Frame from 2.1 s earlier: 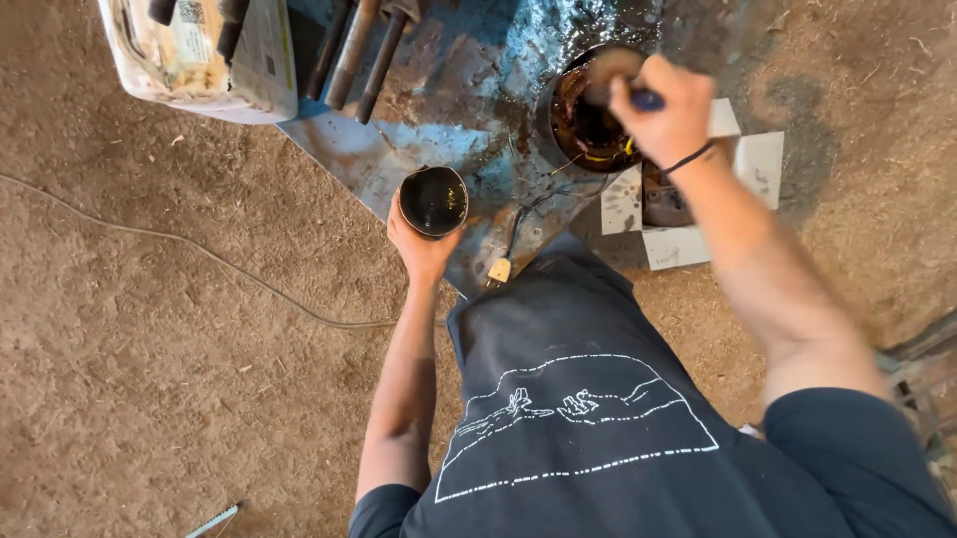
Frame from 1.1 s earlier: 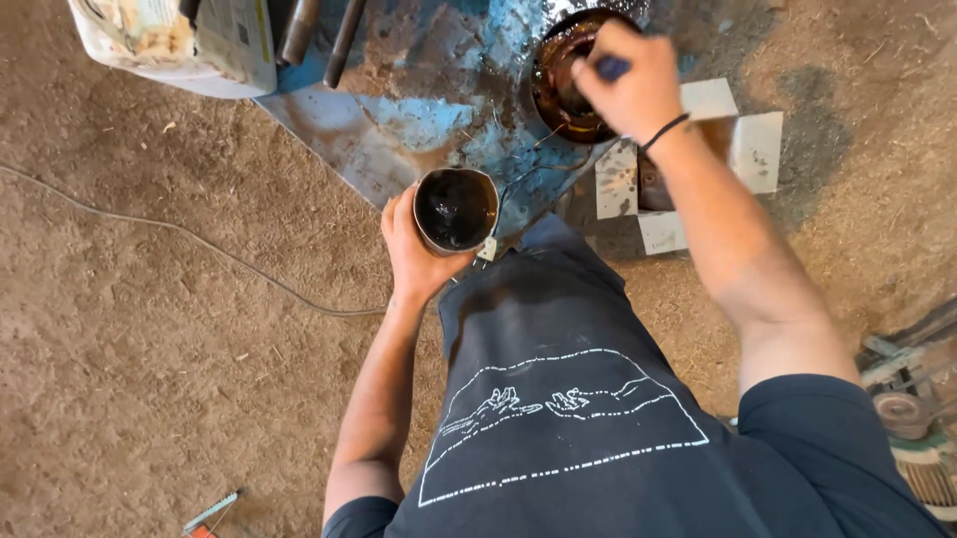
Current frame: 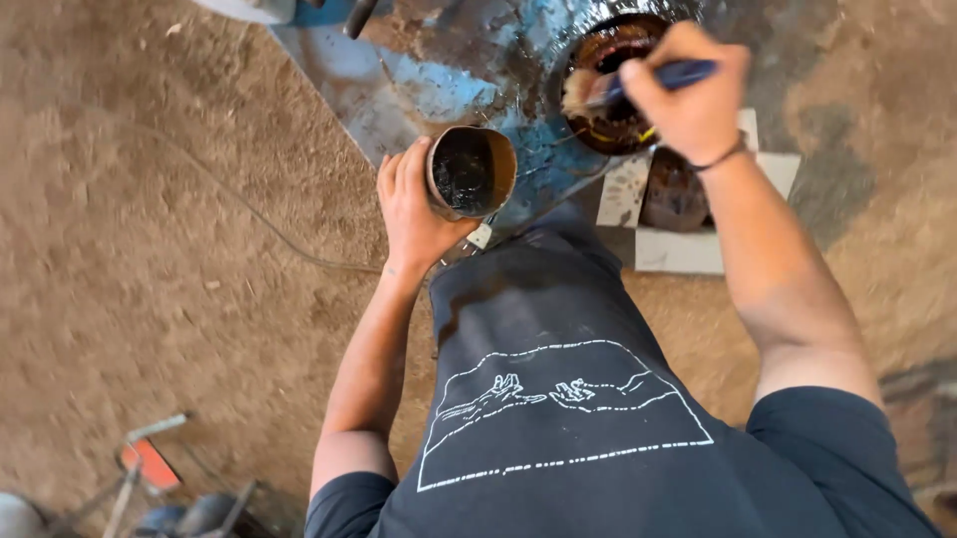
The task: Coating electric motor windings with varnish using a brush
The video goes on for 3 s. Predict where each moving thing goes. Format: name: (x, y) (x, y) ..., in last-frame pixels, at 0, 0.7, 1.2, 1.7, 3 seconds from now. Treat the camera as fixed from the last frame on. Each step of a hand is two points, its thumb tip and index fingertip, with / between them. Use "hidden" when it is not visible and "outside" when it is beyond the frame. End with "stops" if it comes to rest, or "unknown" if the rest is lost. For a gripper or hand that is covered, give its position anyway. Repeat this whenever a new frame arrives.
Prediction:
round metal varnish can: (471, 172) (458, 198) (417, 181) (414, 183) (420, 209)
blue-handled paintbrush: (636, 84) (662, 17) (701, 55) (694, 58) (675, 65)
left hand: (483, 212)/(424, 145) (488, 222)/(408, 187) (444, 214)/(373, 152) (442, 219)/(373, 151) (462, 235)/(370, 193)
right hand: (631, 60)/(652, 76) outside (708, 31)/(724, 25) (698, 39)/(708, 46) (670, 35)/(687, 64)

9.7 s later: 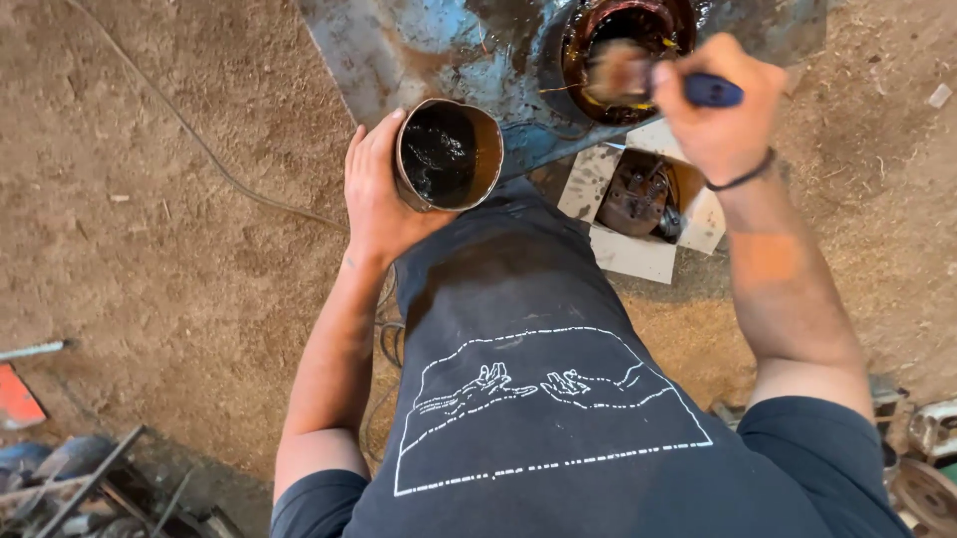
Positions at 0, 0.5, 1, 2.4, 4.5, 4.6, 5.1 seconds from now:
round metal varnish can: (449, 155) (436, 165) (444, 160) (449, 150) (456, 164) (457, 164) (498, 168)
blue-handled paintbrush: (662, 82) (678, 71) (654, 91) (678, 88) hidden (605, 57) (547, 184)
left hand: (462, 198)/(398, 120) (453, 203)/(383, 128) (460, 201)/(393, 121) (462, 194)/(404, 112) (471, 213)/(411, 122) (471, 213)/(413, 120) (491, 211)/(457, 118)
right hand: (655, 60)/(672, 78) (668, 43)/(687, 67) (661, 57)/(678, 78) (682, 75)/(691, 105) unknown

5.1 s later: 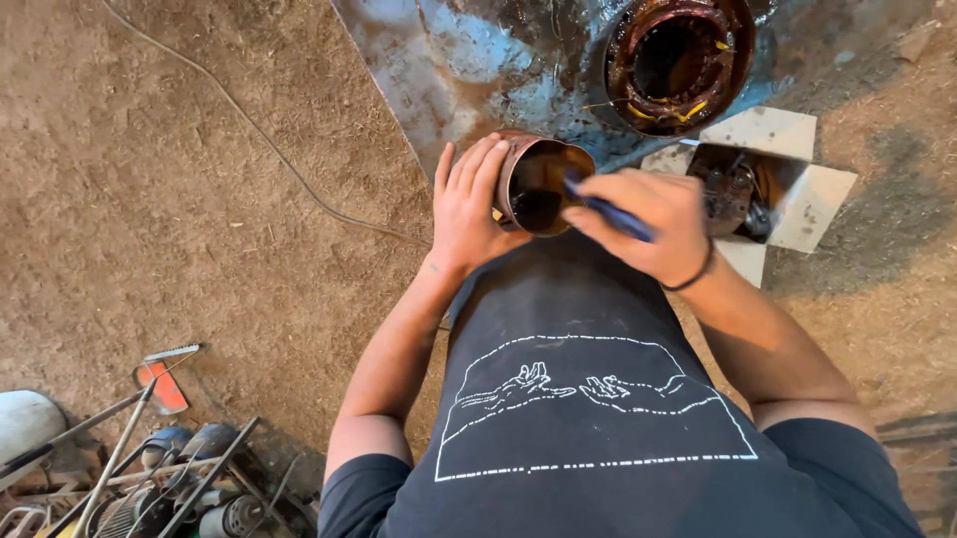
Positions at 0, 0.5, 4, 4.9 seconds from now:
round metal varnish can: (547, 185) (544, 182) (465, 183) (472, 170)
blue-handled paintbrush: (591, 203) (620, 173) hidden (760, 57)
left hand: (544, 227)/(504, 142) (548, 222)/(505, 143) (498, 220)/(430, 151) (501, 210)/(430, 143)
right hand: (574, 211)/(583, 197) (619, 167)/(631, 171) unknown

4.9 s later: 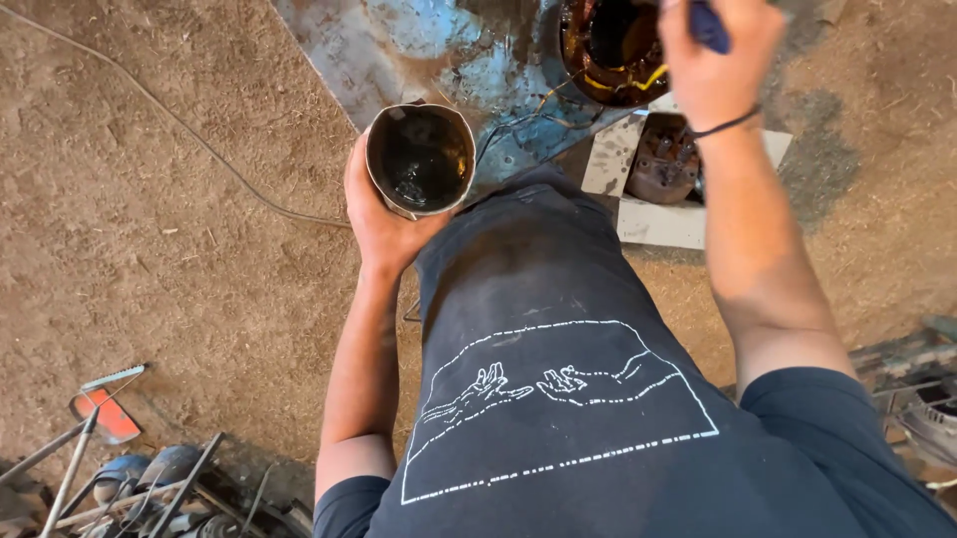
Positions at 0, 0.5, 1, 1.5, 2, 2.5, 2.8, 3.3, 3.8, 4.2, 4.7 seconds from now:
round metal varnish can: (420, 158) (421, 152) (428, 155) (430, 157) (454, 171) (485, 161) (473, 158) (479, 158) (472, 163) (456, 147) (461, 135)
blue-handled paintbrush: (703, 22) (670, 22) (681, 45) (692, 68) (703, 90) (701, 63) (705, 41) (696, 53) (725, 6) (742, 68) (496, 156)
left hand: (455, 199)/(370, 132) (456, 187)/(380, 117) (462, 194)/(384, 119) (464, 195)/(388, 123) (477, 208)/(407, 130) (502, 206)/(433, 128) (494, 209)/(420, 129) (498, 208)/(423, 125) (493, 210)/(423, 129) (477, 195)/(403, 118) (475, 183)/(420, 98)
right hand: outside/(673, 20) (667, 4)/(670, 20) unknown

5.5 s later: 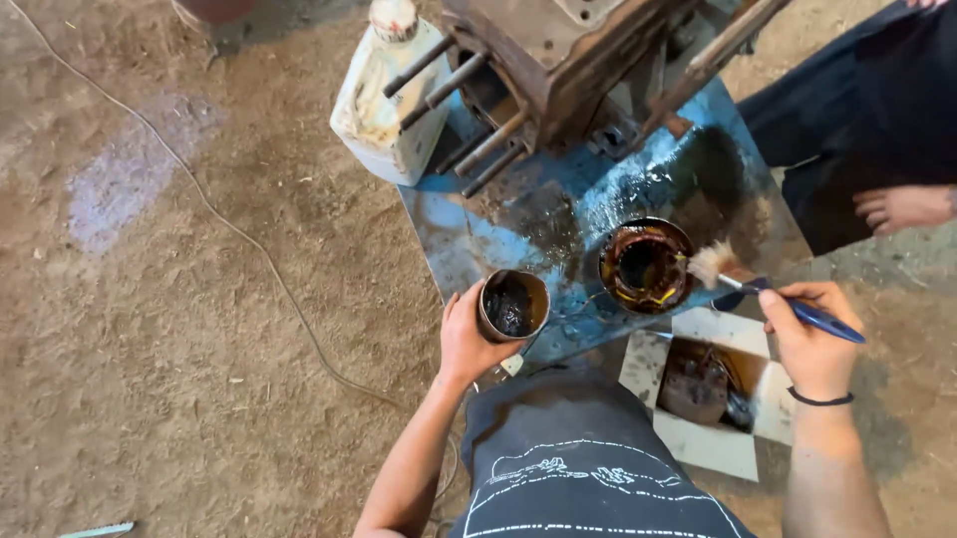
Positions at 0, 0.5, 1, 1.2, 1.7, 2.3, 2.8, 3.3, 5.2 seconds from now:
round metal varnish can: (513, 305) (515, 307) (509, 311) (508, 314) (501, 321) (505, 320) (508, 320) (495, 318) (513, 337)
blue-handled paintbrush: (770, 296) (705, 315) (706, 296) (681, 314) (702, 275) (693, 280) (654, 289) (661, 253) hidden
left hand: (523, 342)/(483, 278) (526, 348)/(488, 282) (523, 351)/(480, 288) (523, 352)/(480, 290) (516, 354)/(472, 300) (518, 355)/(477, 299) (521, 354)/(480, 298) (511, 350)/(465, 298) (523, 367)/(481, 306)
right hand: (760, 293)/(777, 288) (699, 312)/(710, 318) (695, 297)/(704, 304) (667, 316)/(681, 319) (695, 284)/(706, 286) (688, 281)/(688, 282) (645, 282)/(658, 288) (654, 245)/(667, 253) unknown

